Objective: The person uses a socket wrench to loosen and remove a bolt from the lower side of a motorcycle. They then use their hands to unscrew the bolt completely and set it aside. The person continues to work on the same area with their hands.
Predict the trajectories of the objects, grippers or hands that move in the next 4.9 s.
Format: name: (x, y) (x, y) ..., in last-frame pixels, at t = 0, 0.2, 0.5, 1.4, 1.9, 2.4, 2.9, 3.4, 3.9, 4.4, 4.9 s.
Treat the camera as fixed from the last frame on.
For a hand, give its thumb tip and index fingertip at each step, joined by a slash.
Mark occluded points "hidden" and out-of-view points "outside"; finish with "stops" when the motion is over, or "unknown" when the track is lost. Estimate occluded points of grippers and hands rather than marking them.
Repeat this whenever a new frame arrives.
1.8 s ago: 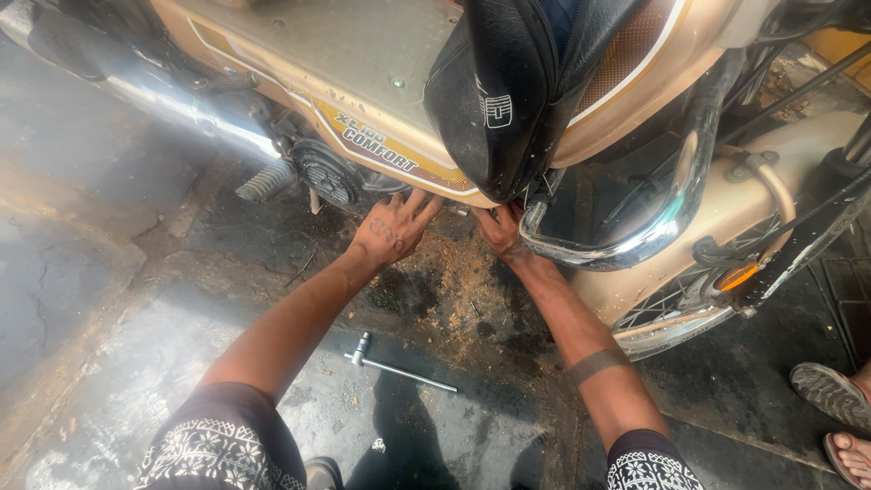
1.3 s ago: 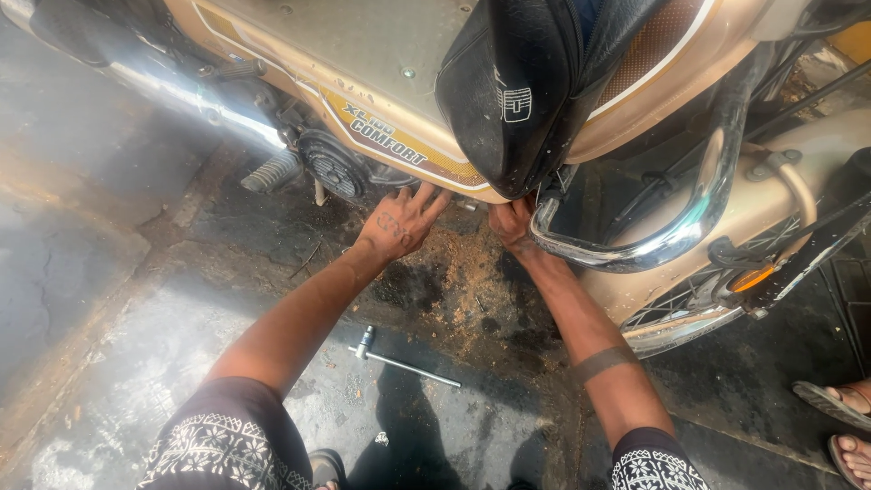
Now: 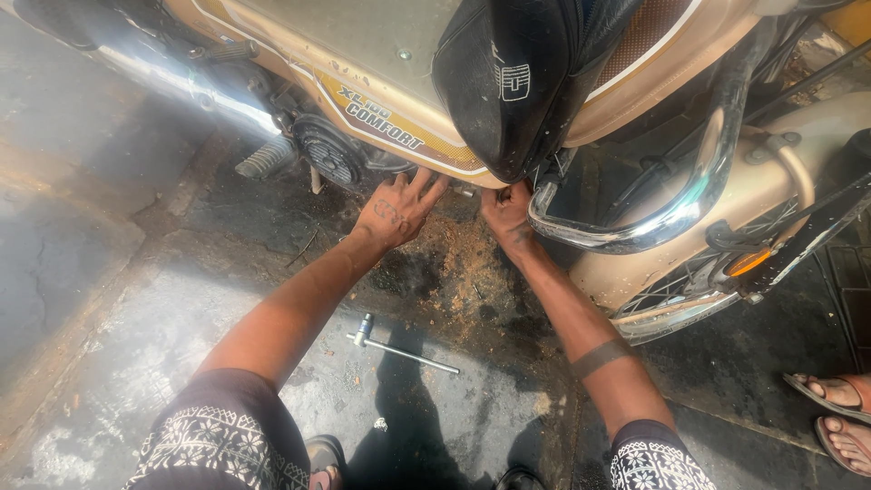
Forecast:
left hand: (418, 210)/(447, 169) (419, 210)/(448, 168) (419, 211)/(449, 168) (427, 209)/(450, 167) (423, 211)/(448, 167) (421, 213)/(446, 170) (423, 212)/(446, 171) (428, 175)/(424, 181) (412, 169)/(407, 179) (411, 166)/(417, 166) (415, 161)/(405, 174)
right hand: (486, 183)/(490, 186) (487, 182)/(491, 180) (487, 182)/(492, 180) (481, 169)/(475, 175) (480, 170)/(475, 177) (478, 170)/(474, 178) (475, 177)/(474, 181) (463, 180)/(473, 155) (477, 181)/(471, 175) (459, 239)/(466, 223) (464, 244)/(470, 232)

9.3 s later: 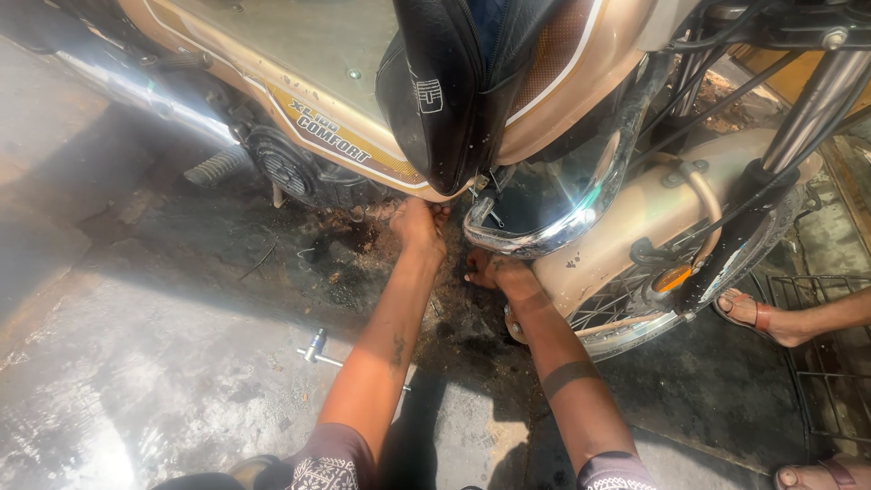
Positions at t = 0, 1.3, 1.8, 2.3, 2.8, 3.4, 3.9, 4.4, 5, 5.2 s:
right hand: (467, 279)/(473, 266) (453, 258)/(460, 249) (463, 187)/(457, 193) (455, 189)/(451, 196) (454, 193)/(449, 198) (454, 192)/(449, 199) (456, 190)/(452, 197) (456, 189)/(454, 193) (475, 183)/(464, 188) (472, 182)/(466, 185)

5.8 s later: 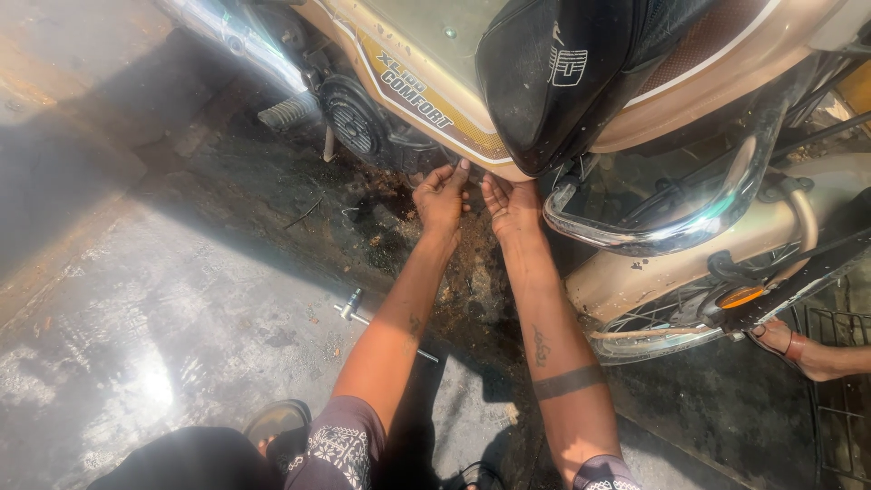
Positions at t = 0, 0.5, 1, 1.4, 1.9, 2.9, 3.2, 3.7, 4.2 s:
small metal bolt: hidden hidden hidden hidden hidden (492, 188) (508, 194) (487, 306) hidden
left hand: (466, 163)/(464, 169) (466, 162)/(464, 168) (467, 164)/(465, 169) (467, 164)/(465, 169) (471, 163)/(469, 168) (471, 165)/(471, 171) (474, 167)/(474, 174) (485, 172)/(485, 180) (492, 166)/(492, 178)
right hand: (511, 158)/(504, 161) (513, 158)/(504, 162) (514, 159)/(502, 164) (514, 158)/(503, 162) (522, 157)/(507, 164) (528, 188)/(503, 191) (534, 176)/(523, 177) (488, 303)/(490, 299) (492, 292)/(489, 300)

